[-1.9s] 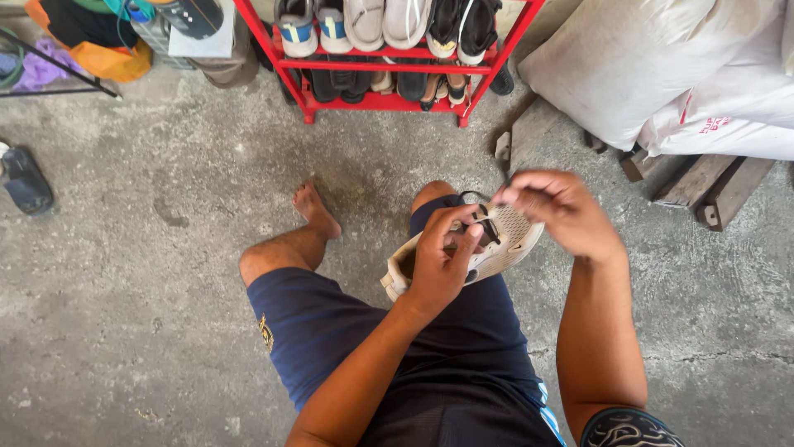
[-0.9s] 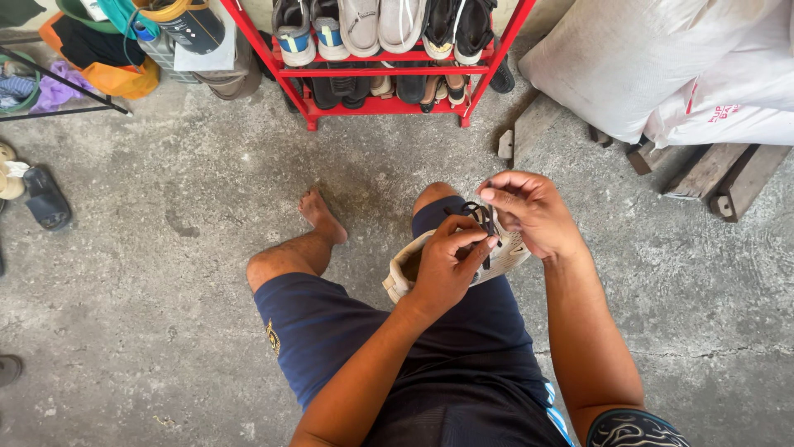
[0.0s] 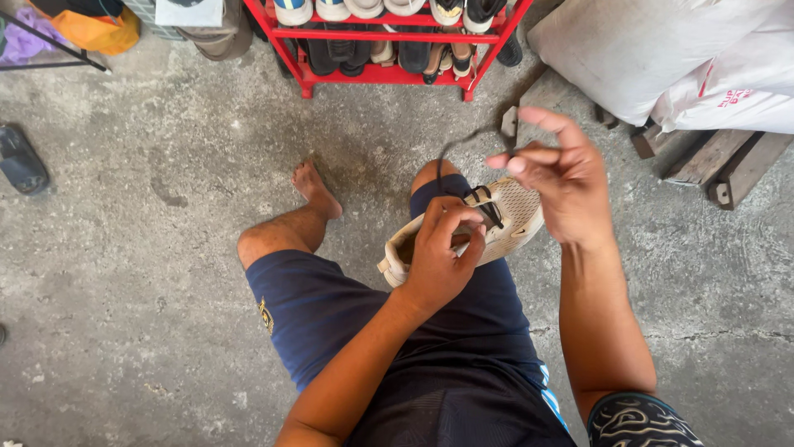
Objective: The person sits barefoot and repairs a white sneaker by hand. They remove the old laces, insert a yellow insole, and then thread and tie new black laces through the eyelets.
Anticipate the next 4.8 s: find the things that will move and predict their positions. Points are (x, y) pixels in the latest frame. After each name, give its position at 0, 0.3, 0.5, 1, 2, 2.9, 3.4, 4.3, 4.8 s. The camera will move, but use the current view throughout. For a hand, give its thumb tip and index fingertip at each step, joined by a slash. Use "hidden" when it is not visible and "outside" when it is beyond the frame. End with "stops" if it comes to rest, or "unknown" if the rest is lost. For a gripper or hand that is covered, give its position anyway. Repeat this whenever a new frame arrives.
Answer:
black shoelace: (478, 194) (484, 196) (481, 196) (473, 188) (466, 190) (479, 200) (482, 205) (482, 207) (483, 213)
left hand: (486, 230)/(481, 217) (484, 249)/(478, 225) (482, 247)/(477, 222) (483, 246)/(475, 227) (480, 248)/(473, 227) (479, 243)/(468, 223) (482, 247)/(469, 225) (476, 245)/(466, 223) (474, 240)/(465, 220)
right hand: (521, 158)/(525, 120) (505, 187)/(499, 169) (501, 199)/(496, 186) (486, 220)/(482, 212) (481, 237)/(474, 228) (489, 223)/(489, 209) (488, 242)/(491, 249) (485, 252)/(493, 259) (490, 256)/(488, 260)

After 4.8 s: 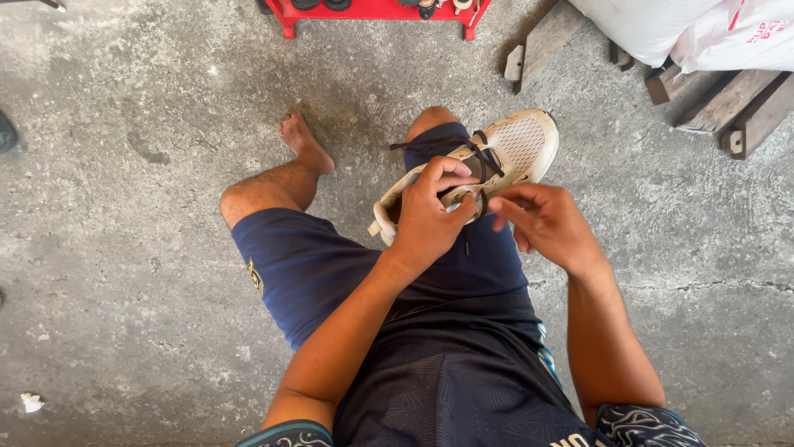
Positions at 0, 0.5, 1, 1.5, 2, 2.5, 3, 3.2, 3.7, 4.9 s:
black shoelace: (484, 165) (478, 180) (479, 170) (485, 173) (485, 178) (484, 178) (484, 183) (481, 182) (480, 183) (480, 190)
right hand: (490, 213)/(488, 218) (484, 266)/(492, 269) (479, 207)/(485, 218) (487, 197)/(485, 208) (486, 235)/(493, 246) (487, 217)/(494, 226) (491, 247)/(506, 255) (486, 233)/(489, 240) (480, 215)/(490, 229) (482, 234)/(495, 245)

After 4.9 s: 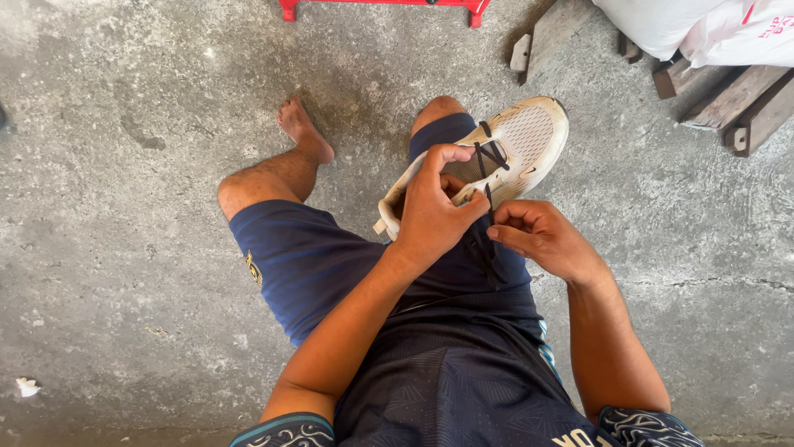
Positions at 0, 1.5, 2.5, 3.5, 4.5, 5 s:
black shoelace: (488, 186) (490, 197) (489, 197) (514, 226) (482, 192) (482, 193)
left hand: (484, 196)/(468, 155) (481, 197)/(485, 179) (477, 195)/(482, 181) (480, 185)/(471, 157) (453, 145)/(448, 127) (460, 153)/(451, 133)
right hand: (489, 231)/(502, 242) (508, 247)/(516, 234) (465, 271)/(463, 255) (677, 231)/(698, 229) (471, 160)/(499, 170) (471, 160)/(507, 177)

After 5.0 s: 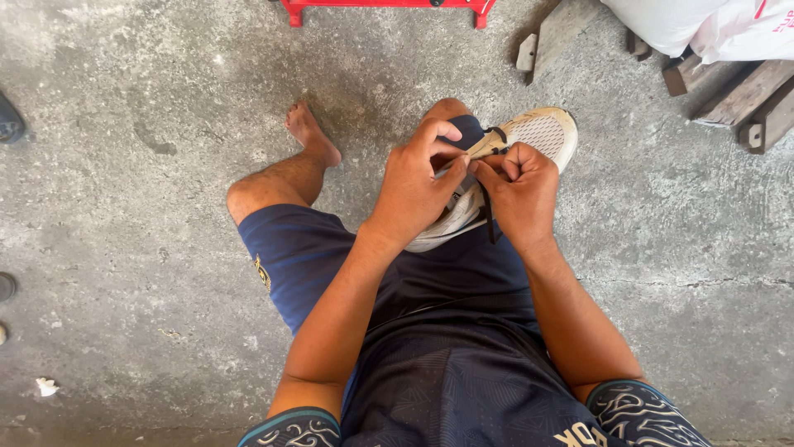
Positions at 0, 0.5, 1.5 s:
black shoelace: (488, 196) (487, 191) (489, 180)
left hand: (465, 157)/(455, 137) (463, 144)/(446, 122) (475, 139)/(466, 131)
right hand: (476, 163)/(512, 180) (481, 157)/(492, 155) (479, 142)/(484, 142)

